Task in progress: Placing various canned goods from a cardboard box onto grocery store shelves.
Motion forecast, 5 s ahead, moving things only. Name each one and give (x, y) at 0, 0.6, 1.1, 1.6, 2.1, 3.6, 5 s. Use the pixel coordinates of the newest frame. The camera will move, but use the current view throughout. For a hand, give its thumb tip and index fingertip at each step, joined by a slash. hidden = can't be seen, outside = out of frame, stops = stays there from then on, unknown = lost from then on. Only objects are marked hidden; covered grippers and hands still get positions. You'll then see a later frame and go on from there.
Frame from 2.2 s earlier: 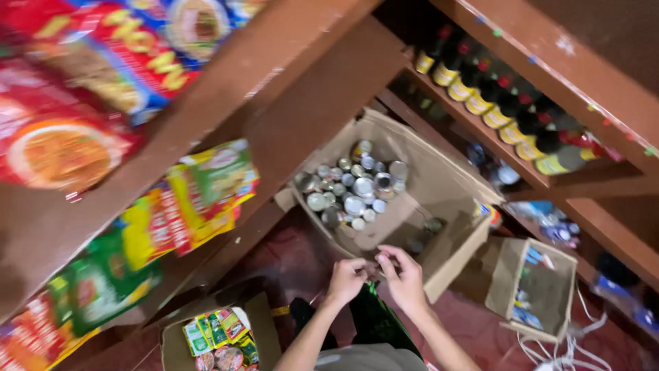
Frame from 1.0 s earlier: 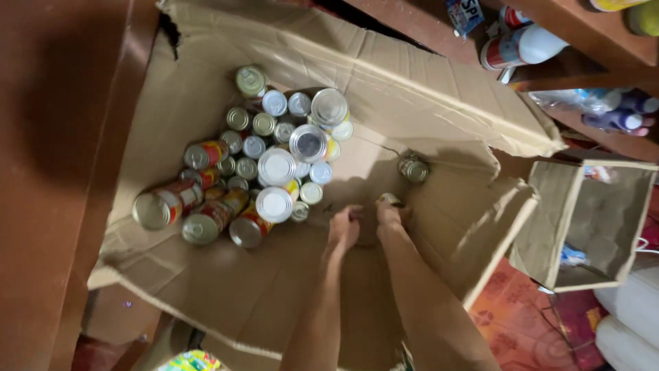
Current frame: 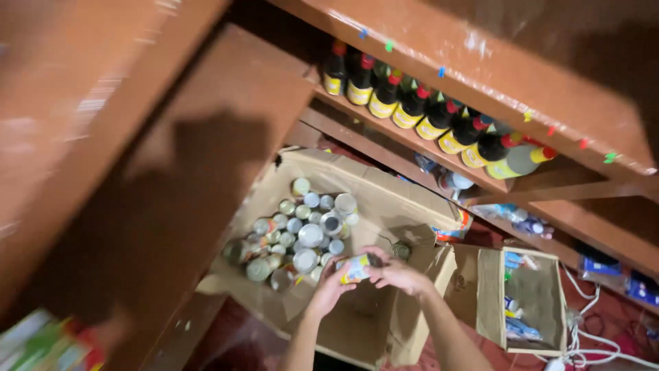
white Century tuna can: (355, 269) (323, 334) outside outside hidden hidden hidden
left hand: (346, 267)/(349, 263) (289, 325)/(336, 330) outside outside outside outside (335, 347)/(336, 342)
right hand: (367, 278)/(361, 256) (341, 330)/(331, 293) outside outside unknown

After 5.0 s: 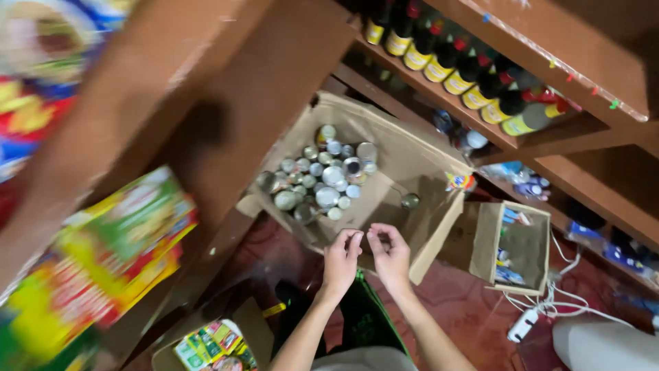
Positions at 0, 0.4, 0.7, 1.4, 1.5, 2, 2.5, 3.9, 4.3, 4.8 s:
green Lucky sardines can: (410, 200) (410, 200) (410, 200) (399, 187) (393, 184) (389, 182) (361, 209) outside outside outside
left hand: (359, 235)/(358, 234) (388, 203)/(391, 199) (387, 200)/(393, 193) (377, 195)/(381, 188) (375, 187)/(377, 178) (377, 170)/(383, 173) (337, 196)/(348, 196) outside outside outside
right hand: (371, 234)/(373, 228) (397, 204)/(401, 204) (398, 204)/(410, 203) (395, 192)/(406, 182) (392, 191)/(398, 177) (397, 184)/(403, 161) (379, 204)/(371, 184) outside outside outside

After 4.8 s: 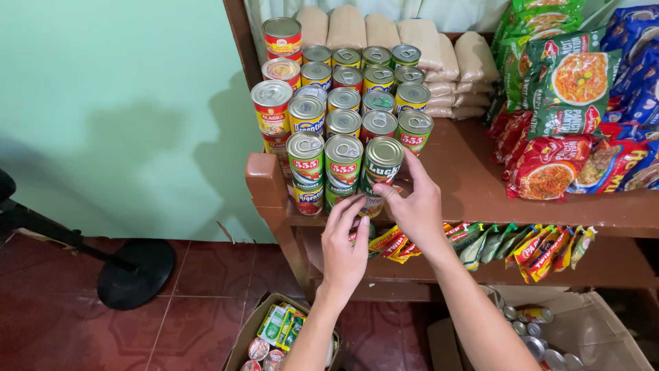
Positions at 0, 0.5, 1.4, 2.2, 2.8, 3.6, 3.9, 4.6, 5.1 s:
left hand: (366, 218)/(364, 197) (368, 221)/(354, 190) (371, 223)/(354, 192) (371, 224)/(356, 193) (372, 225)/(356, 194) (418, 256)/(416, 244) (512, 296)/(513, 289) outside outside
right hand: (376, 187)/(398, 145) (374, 186)/(395, 152) (366, 196)/(393, 152) (370, 201)/(396, 159) (371, 200)/(393, 162) (418, 224)/(436, 191) (542, 266)/(562, 243) outside outside

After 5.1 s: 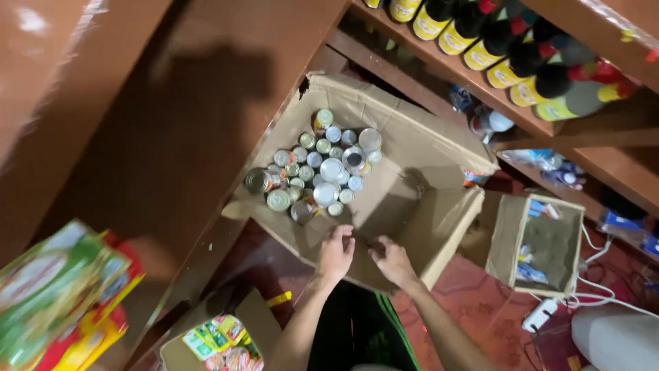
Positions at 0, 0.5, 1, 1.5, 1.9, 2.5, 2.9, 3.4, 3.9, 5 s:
green Fresca tuna can: (346, 196) (346, 196) (348, 200) (359, 199) (363, 204) (234, 287) outside outside outside outside
left hand: (351, 239)/(349, 228) (351, 224)/(350, 215) (352, 225)/(349, 216) (364, 211)/(355, 195) (365, 225)/(362, 193) (177, 367)/(177, 306) outside outside outside outside
right hand: (370, 251)/(376, 240) (360, 209)/(359, 197) (357, 202)/(349, 187) (362, 203)/(360, 185) (385, 196)/(375, 184) (240, 319)/(226, 281) outside outside outside outside

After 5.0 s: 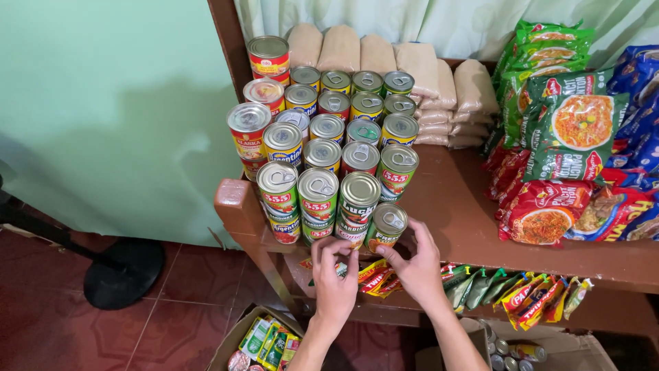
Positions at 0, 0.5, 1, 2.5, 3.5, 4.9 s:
left hand: (355, 255)/(347, 244) (356, 254)/(348, 244) (356, 254)/(350, 245) outside outside outside
right hand: (378, 248)/(396, 218) (376, 249)/(395, 221) (376, 249)/(394, 221) outside outside outside

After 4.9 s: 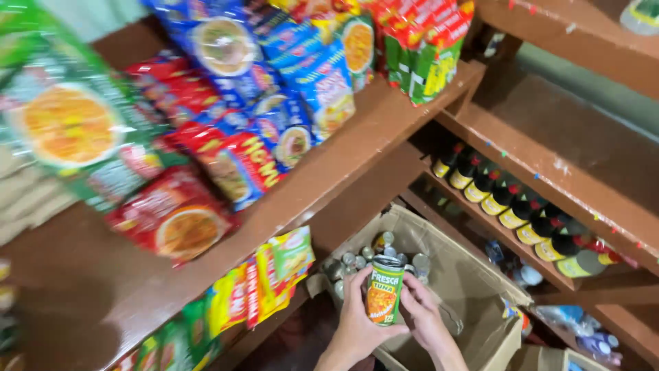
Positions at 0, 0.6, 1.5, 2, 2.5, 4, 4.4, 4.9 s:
green Fresca tuna can: (384, 291) (203, 370) outside outside outside outside stops
left hand: (406, 331)/(368, 269) outside outside outside outside outside outside outside
right hand: (404, 291)/(394, 275) outside/(203, 362) outside outside outside outside outside outside

